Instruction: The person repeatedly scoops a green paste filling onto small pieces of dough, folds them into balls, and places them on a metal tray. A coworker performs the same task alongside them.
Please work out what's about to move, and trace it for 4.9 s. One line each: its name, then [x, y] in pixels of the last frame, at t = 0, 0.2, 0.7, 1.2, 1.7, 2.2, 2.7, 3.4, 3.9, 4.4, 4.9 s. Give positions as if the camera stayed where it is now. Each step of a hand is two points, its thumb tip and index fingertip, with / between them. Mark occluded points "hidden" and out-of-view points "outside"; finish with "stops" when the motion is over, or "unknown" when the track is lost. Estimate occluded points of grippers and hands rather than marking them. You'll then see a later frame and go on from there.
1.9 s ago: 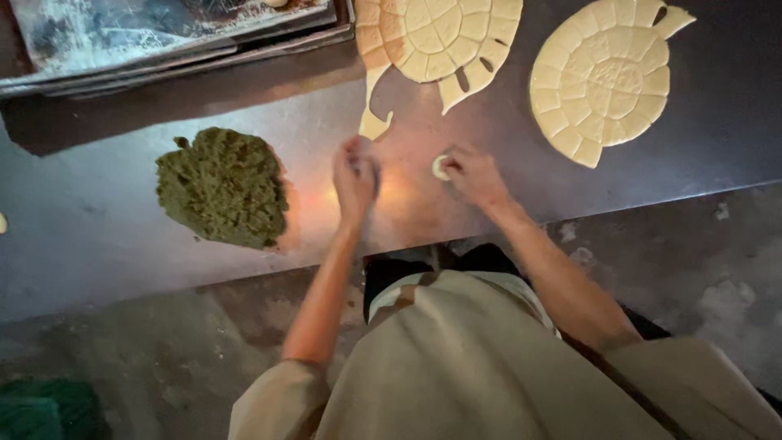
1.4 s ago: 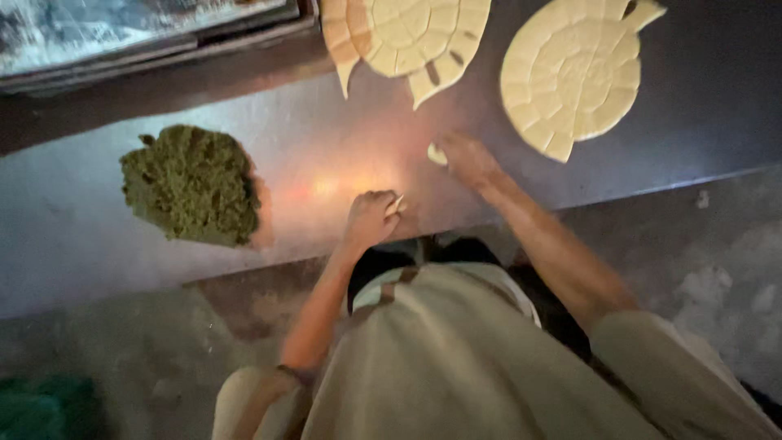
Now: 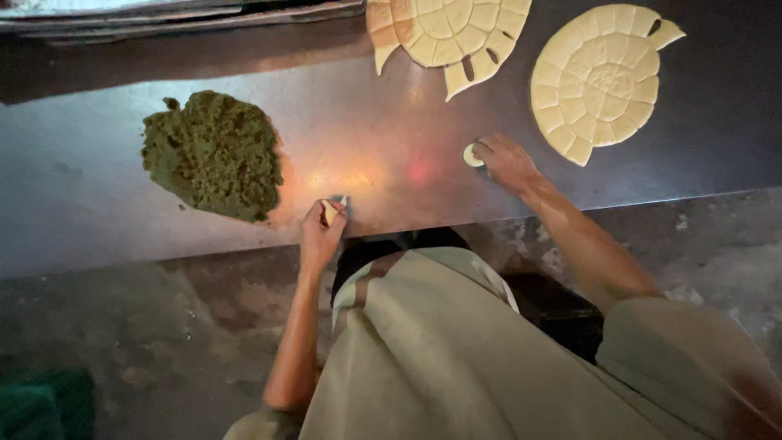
small pale dough ball: [473, 155] [466, 156] [473, 154] [465, 153] [464, 140] [447, 151] [451, 150] [429, 147] [415, 142] [421, 144] hidden
small pale dough piece: [332, 211] [334, 214] [325, 193] [335, 192] [341, 221] [333, 203] [324, 198] [378, 205] [361, 182] stops
left hand: [342, 213]/[340, 211] [344, 216]/[342, 215] [335, 198]/[335, 197] [344, 197]/[343, 194] [349, 220]/[348, 218] [344, 205]/[341, 204] [333, 201]/[331, 200] [385, 206]/[381, 201] [402, 140]/[419, 131] [423, 136]/[427, 136] [354, 192]/[337, 160]
right hand: [483, 158]/[478, 151] [473, 155]/[473, 151] [483, 157]/[479, 151] [471, 151]/[465, 142] [468, 137]/[466, 131] [456, 145]/[452, 139] [462, 156]/[453, 146] [433, 147]/[431, 140] [424, 147]/[413, 131] [457, 131]/[459, 116] [402, 165]/[390, 141]

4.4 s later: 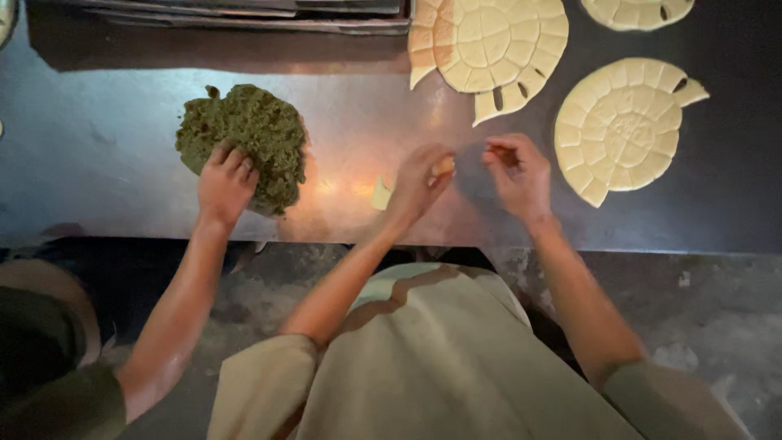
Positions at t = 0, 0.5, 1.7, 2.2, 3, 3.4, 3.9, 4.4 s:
small pale dough ball: [445, 165] hidden hidden [448, 159] [473, 29] outside outside outside
small pale dough piece: [381, 196] [381, 196] [365, 210] [320, 243] [330, 237] [305, 256] [287, 219] [286, 250]
left hand: [449, 158]/[452, 159] [373, 201]/[362, 168] [358, 204]/[363, 190] [312, 216]/[322, 226] [316, 229]/[327, 223] [292, 246]/[302, 244] [269, 195]/[291, 214] [265, 249]/[276, 233]
right hand: [484, 158]/[488, 144] [422, 183]/[415, 158] [430, 158]/[436, 148] [454, 99]/[459, 78] [453, 54]/outside unknown

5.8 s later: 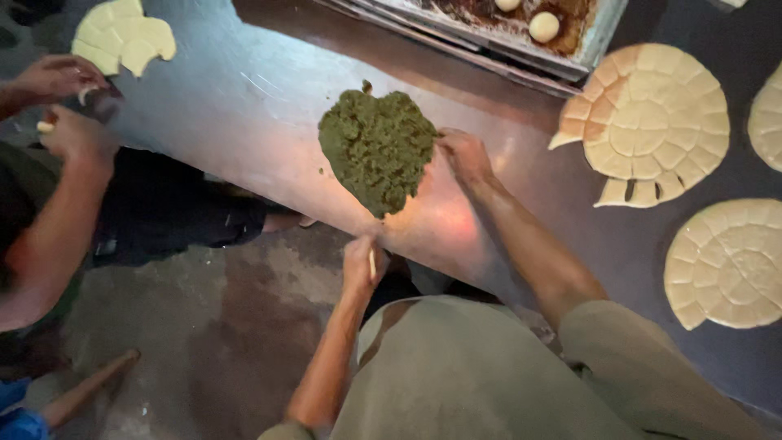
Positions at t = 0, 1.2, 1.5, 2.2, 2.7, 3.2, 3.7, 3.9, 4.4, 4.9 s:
small pale dough piece: [371, 262] [457, 203] [511, 207] [513, 209] [519, 235] [513, 234] [519, 230] [520, 229] [517, 224] [539, 228]
pinch of green paste: hidden [485, 198] [518, 214] [518, 228] [518, 236] hidden hidden hidden hidden hidden
left hand: [369, 230]/[372, 248] [452, 198]/[456, 190] [506, 211]/[506, 192] [502, 211]/[506, 194] [507, 236]/[508, 224] [508, 241]/[513, 228] [509, 236]/[516, 224] [519, 227]/[527, 216] [520, 223]/[522, 213] [520, 229]/[531, 201]
right hand: [440, 139]/[436, 132] [496, 204]/[498, 193] [524, 219]/[530, 201] [520, 208]/[522, 197] [522, 230]/[528, 211] [518, 244]/[516, 232] [522, 235]/[522, 228] [526, 225]/[528, 220] [522, 224]/[524, 219] [541, 240]/[540, 235]

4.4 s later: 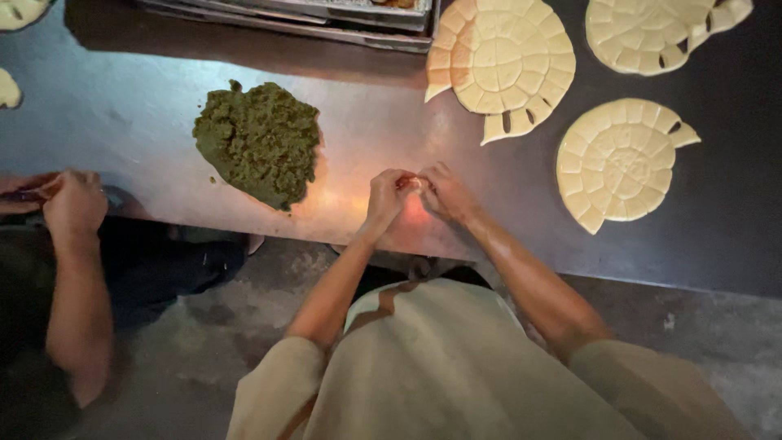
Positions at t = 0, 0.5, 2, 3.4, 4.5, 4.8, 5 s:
small pale dough piece: [417, 183] [471, 170] [521, 171] [508, 188] [528, 192] [529, 185] [524, 176]
small pale dough piece: [492, 127] [492, 127] [335, 206] [337, 218] [344, 250] [344, 246] [349, 236]
left hand: [419, 181]/[417, 171] [419, 187]/[421, 156] [335, 212]/[323, 209] [336, 227]/[325, 223] [346, 256]/[335, 257] [345, 253]/[334, 253] [348, 244]/[336, 243]
right hand: [422, 182]/[422, 176] [444, 192]/[442, 188] [513, 195]/[509, 186] [491, 204]/[498, 202] [494, 194]/[491, 189] [491, 194]/[486, 183] [493, 191]/[487, 182]

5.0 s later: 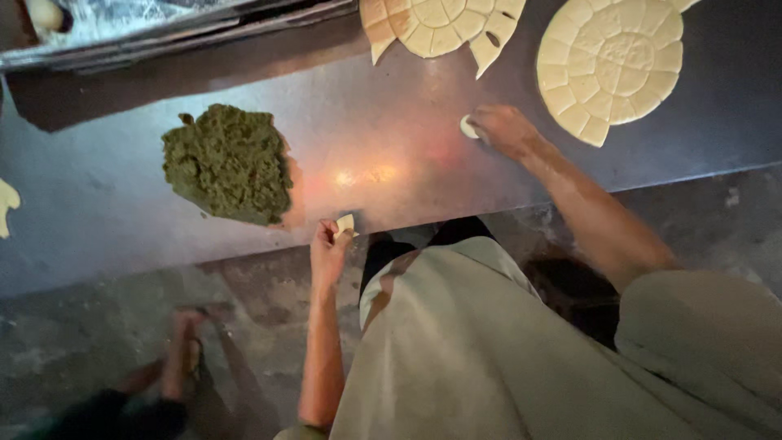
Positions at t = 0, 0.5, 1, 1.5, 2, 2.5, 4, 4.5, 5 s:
small pale dough piece: [469, 126] [440, 120] [459, 130] [467, 121] [445, 129] [437, 132] [437, 132] [262, 28] outside
small pale dough piece: [345, 224] [329, 213] [342, 225] [330, 218] [323, 208] [342, 250] [330, 255] [289, 230] [250, 265]
left hand: [348, 231]/[336, 233] [331, 218]/[320, 219] [347, 230]/[336, 234] [334, 224]/[322, 227] [326, 215]/[314, 217] [347, 255]/[337, 259] [334, 261]/[316, 249] [273, 226]/[279, 214] [233, 255]/[243, 250]
right hand: [477, 130]/[468, 122] [481, 128]/[482, 122] [477, 134]/[470, 126] [470, 128]/[467, 120] [471, 137]/[469, 130] [445, 67]/[446, 59] [453, 94]/[453, 80] [340, 32]/[324, 13] [212, 9]/outside

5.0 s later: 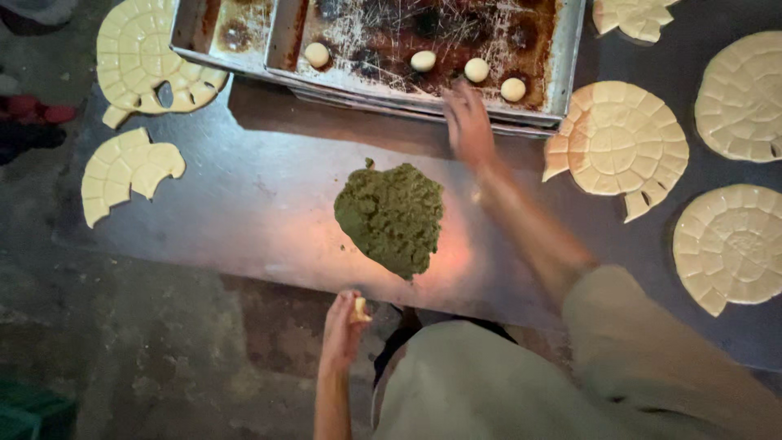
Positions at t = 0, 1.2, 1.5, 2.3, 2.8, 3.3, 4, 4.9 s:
small pale dough piece: [359, 310] [347, 305] [378, 316] [362, 276] [359, 260] [361, 270] [464, 214] [559, 248]
pinch of green paste: hidden hidden hidden hidden [406, 198] [410, 188] [473, 222] hidden
left hand: [349, 295]/[357, 294] [334, 294]/[345, 288] [362, 302]/[378, 301] [358, 278]/[355, 262] [344, 253]/[359, 245] [339, 249]/[361, 260] [451, 220]/[458, 205] [546, 258]/[562, 242]
right hand: [445, 106]/[445, 90] outside [451, 200]/[449, 186] [381, 235]/[376, 231] [405, 201]/[399, 190] [410, 197]/[409, 185] [489, 228]/[485, 214] [574, 251]/[580, 239]

